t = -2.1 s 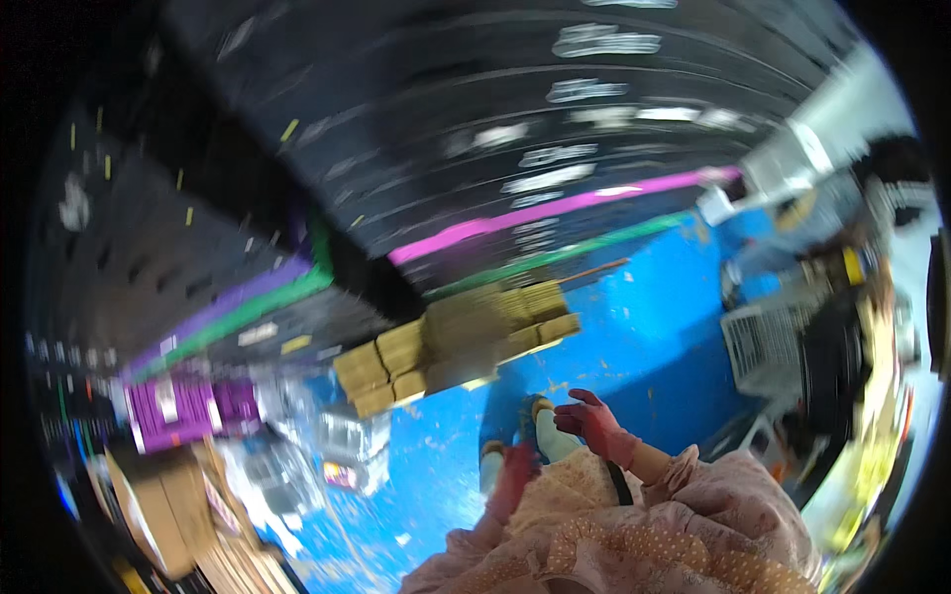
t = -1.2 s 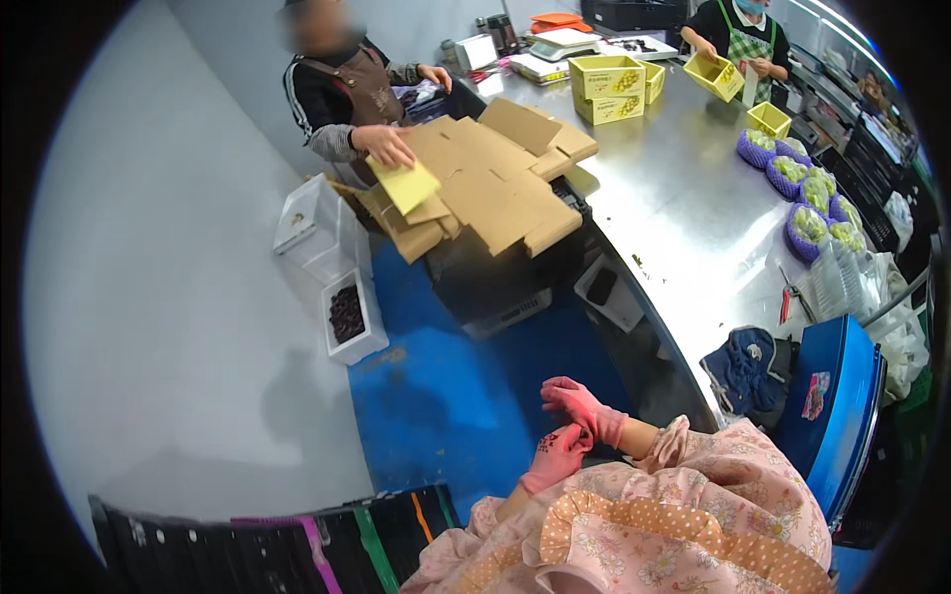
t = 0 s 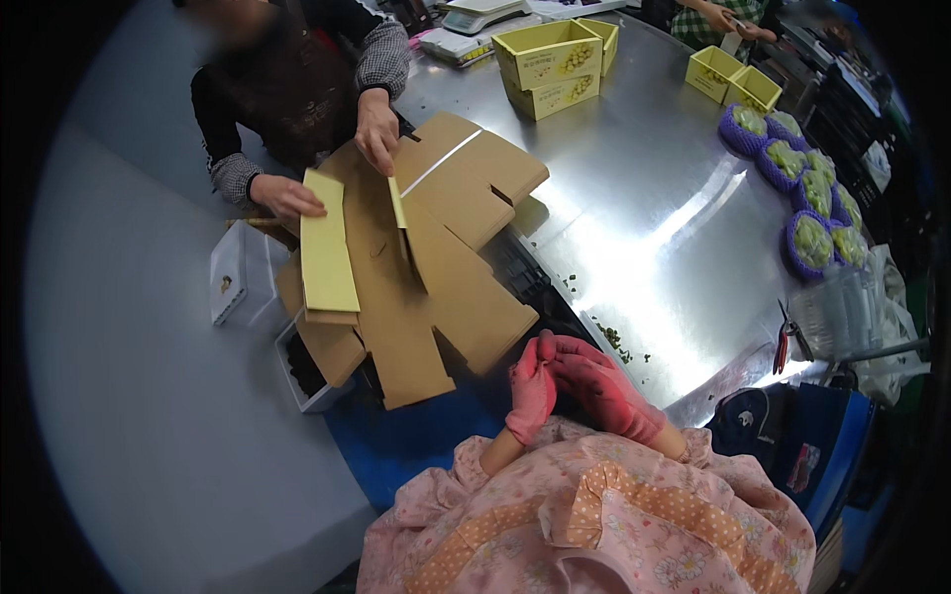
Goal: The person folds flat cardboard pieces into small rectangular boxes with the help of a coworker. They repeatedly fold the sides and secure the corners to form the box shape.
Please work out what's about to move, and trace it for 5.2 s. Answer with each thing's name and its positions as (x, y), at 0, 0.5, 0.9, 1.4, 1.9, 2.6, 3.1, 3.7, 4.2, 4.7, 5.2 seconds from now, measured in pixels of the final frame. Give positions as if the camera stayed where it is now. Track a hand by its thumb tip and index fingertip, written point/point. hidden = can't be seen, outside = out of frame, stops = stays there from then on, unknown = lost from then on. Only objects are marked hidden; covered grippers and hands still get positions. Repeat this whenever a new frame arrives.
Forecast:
yellow folding cardboard box: (379, 255) (379, 255) (377, 252) (358, 231) (357, 234) (358, 235) (352, 230) (359, 235) (374, 252) (359, 242) (369, 249)
left hand: (547, 351)/(551, 353) (332, 322)/(308, 291) (324, 340)/(328, 302) (369, 272)/(356, 258) (368, 268)/(360, 260) (322, 275)/(348, 255) (367, 269)/(346, 252) (398, 291)/(404, 280) (399, 322)/(423, 313) (392, 288)/(418, 274) (362, 326)/(349, 330)
right hand: (563, 361)/(545, 348) (492, 267)/(467, 212) (462, 256)/(432, 236) (376, 268)/(373, 248) (465, 330)/(409, 310) (402, 265)/(391, 235) (419, 278)/(365, 242) (409, 267)/(381, 253) (421, 281)/(407, 231) (419, 274)/(398, 222) (384, 303)/(390, 302)

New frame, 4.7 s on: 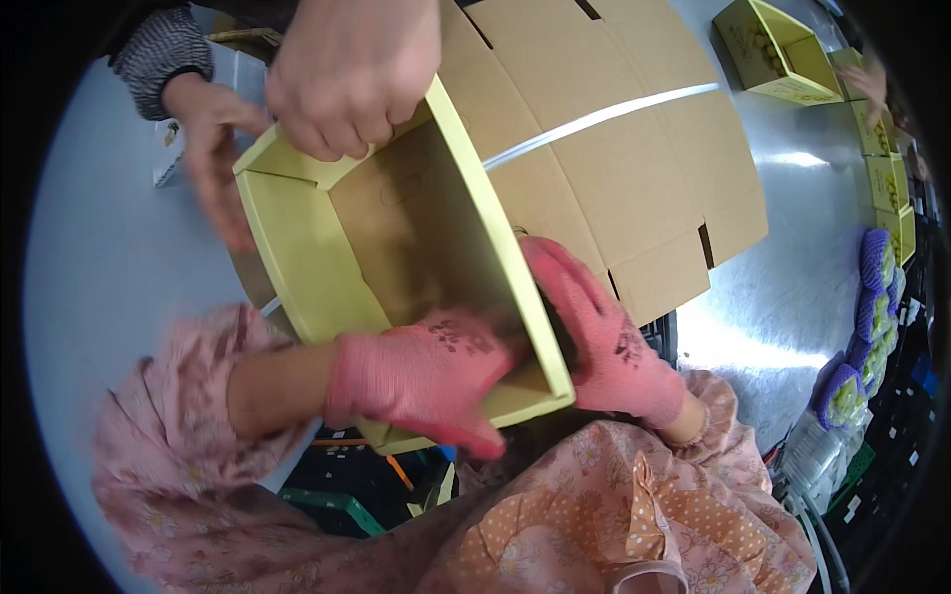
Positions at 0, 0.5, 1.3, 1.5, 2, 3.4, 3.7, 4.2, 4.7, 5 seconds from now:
yellow folding cardboard box: (412, 252) (418, 243) (364, 302) (445, 223) (451, 236) (791, 151) stops
yellow folding cardboard box: (594, 178) (594, 178) (594, 178) (594, 178) (594, 178) (498, 192) (422, 147) (433, 168) (486, 228) (483, 198)
left hand: (500, 443)/(529, 364) (390, 370)/(357, 338) (303, 350)/(294, 306) (374, 315)/(326, 277) (396, 348)/(409, 290) (314, 302)/(271, 293) (284, 305)/(262, 285) (280, 294)/(267, 279) (315, 312)/(283, 302) (316, 303)/(283, 297)
right hand: (531, 368)/(523, 252) (465, 423)/(449, 357) (630, 329)/(617, 142) (624, 181)/(651, 138) (542, 380)/(581, 226) (670, 221)/(695, 175) (649, 361)/(675, 324) (679, 380)/(700, 350) (708, 185)/(743, 150) (714, 140)/(722, 136)

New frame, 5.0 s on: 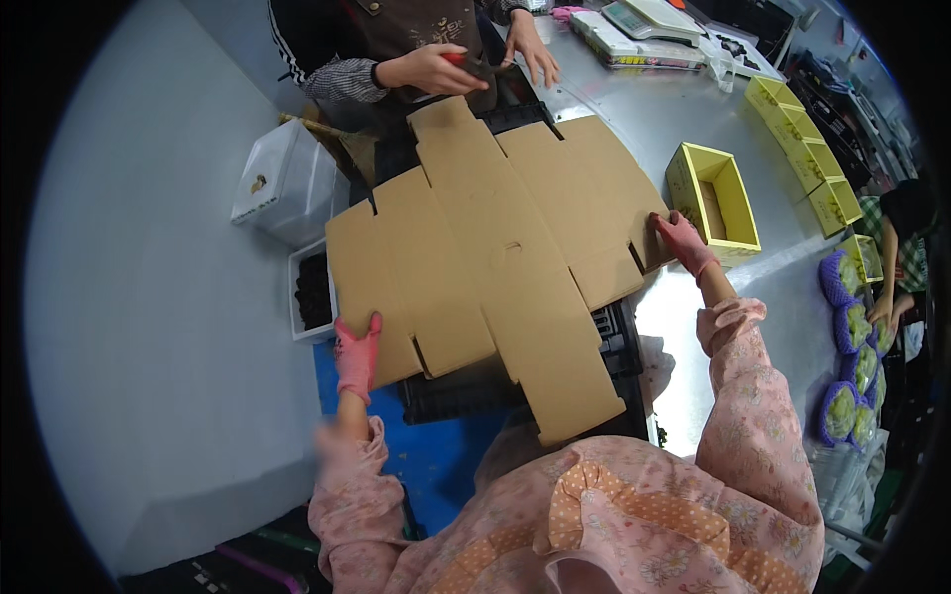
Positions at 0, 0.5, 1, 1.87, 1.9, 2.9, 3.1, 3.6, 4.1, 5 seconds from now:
yellow folding cardboard box: (502, 260) (497, 255) (503, 265) (502, 269) (504, 272) (460, 255) (469, 259) (482, 268) (474, 256) (476, 266)
left hand: (374, 317)/(345, 314) (347, 314)/(323, 305) (443, 322)/(392, 312) (471, 376)/(481, 321) (465, 390)/(481, 329) (488, 326)/(458, 297) (497, 313)/(453, 316) (440, 341)/(431, 317) (467, 318)/(445, 292) (523, 396)/(535, 353)
right hand: (650, 212)/(664, 214) (651, 220)/(665, 201) (596, 250)/(621, 226) (585, 290)/(559, 281) (592, 300)/(563, 294) (520, 314)/(507, 276) (583, 374)/(546, 352) (530, 327)/(524, 283) (534, 329)/(503, 281) (534, 343)/(538, 269)

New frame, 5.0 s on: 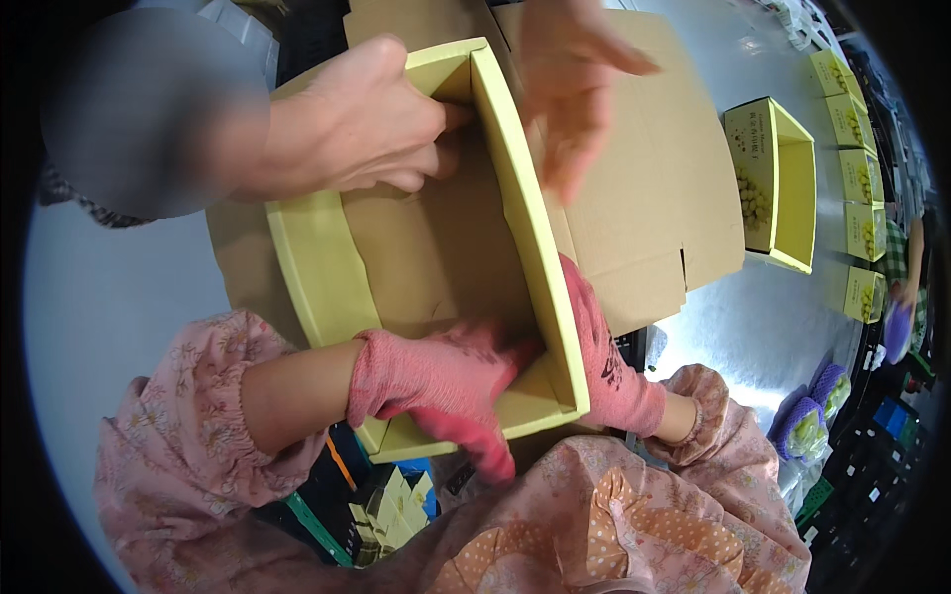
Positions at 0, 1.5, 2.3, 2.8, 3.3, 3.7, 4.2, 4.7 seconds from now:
yellow folding cardboard box: (431, 252) (420, 252) (383, 241) (414, 231) (386, 216) (429, 205) (420, 161) (431, 184)
left hand: (497, 476)/(512, 358) (419, 354)/(400, 294) (342, 403)/(313, 299) (344, 383)/(319, 307) (312, 366)/(326, 285) (250, 345)/(265, 276) (489, 433)/(397, 228) (493, 428)/(531, 320)
right hand: (516, 369)/(543, 261) (537, 414)/(467, 365) (479, 421)/(438, 344) (500, 413)/(437, 348) (489, 408)/(426, 346) (507, 384)/(443, 347) (473, 373)/(464, 322) (565, 322)/(550, 227)

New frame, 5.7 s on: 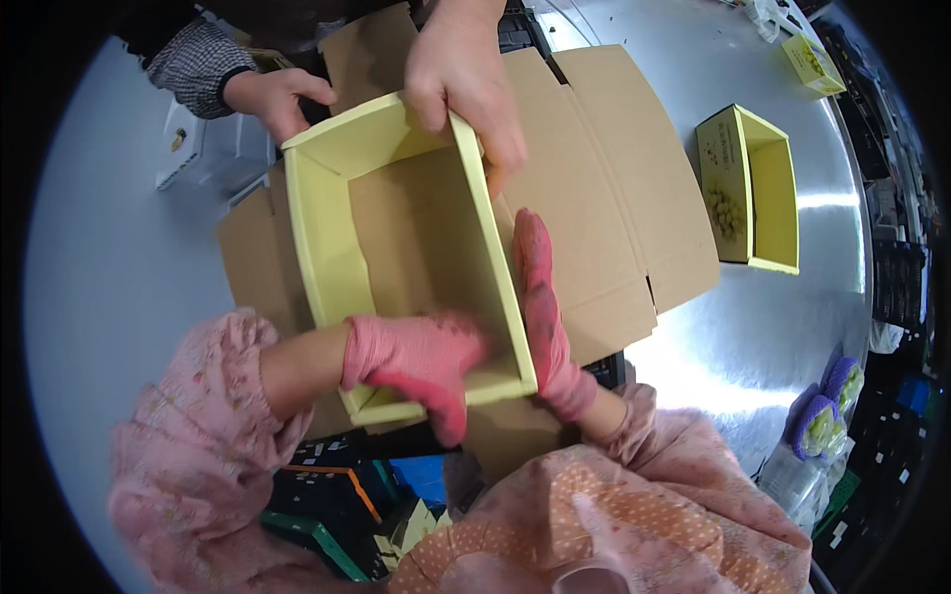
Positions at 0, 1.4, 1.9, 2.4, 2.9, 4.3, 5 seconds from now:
yellow folding cardboard box: (412, 260) (775, 38) stops
yellow folding cardboard box: (587, 208) (453, 235) (452, 257) (458, 250) (450, 280) (406, 229) (432, 217)
left hand: (450, 436)/(496, 369) (295, 339)/(254, 345) (391, 343)/(363, 323) (365, 345)/(334, 329) (383, 343)/(329, 290) (458, 347)/(409, 321) (478, 327)/(429, 333)
right hand: (512, 292)/(533, 219) (676, 191)/(686, 198) (544, 294)/(556, 256) (597, 263)/(635, 214) (549, 309)/(602, 249) (479, 330)/(490, 302) (601, 421)/(565, 417)

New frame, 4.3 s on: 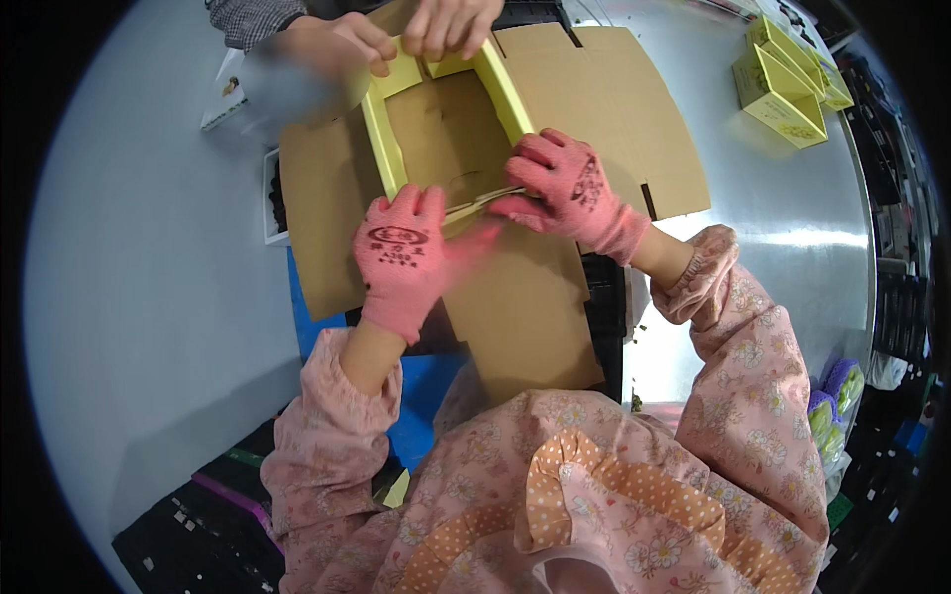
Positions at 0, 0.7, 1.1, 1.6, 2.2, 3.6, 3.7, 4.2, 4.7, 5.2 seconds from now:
yellow folding cardboard box: (446, 137) (473, 128) (462, 136) (463, 117) (479, 162) (431, 136) (449, 158) (466, 182) (448, 165) (460, 141)
left hand: (475, 232)/(438, 197) (495, 215)/(453, 208) (431, 209)/(417, 167) (467, 197)/(448, 192) (493, 292)/(517, 232) (469, 267)/(464, 225) (409, 282)/(378, 235) (415, 253)/(427, 230) (390, 238)/(367, 215) (326, 265)/(310, 244)
right hand: (497, 204)/(509, 178) (600, 329)/(566, 308) (528, 135)/(541, 98) (547, 214)/(528, 170) (513, 249)/(548, 170) (441, 195)/(444, 144) (459, 266)/(455, 226) (519, 290)/(477, 277) (500, 270)/(488, 249) (597, 189)/(615, 131)

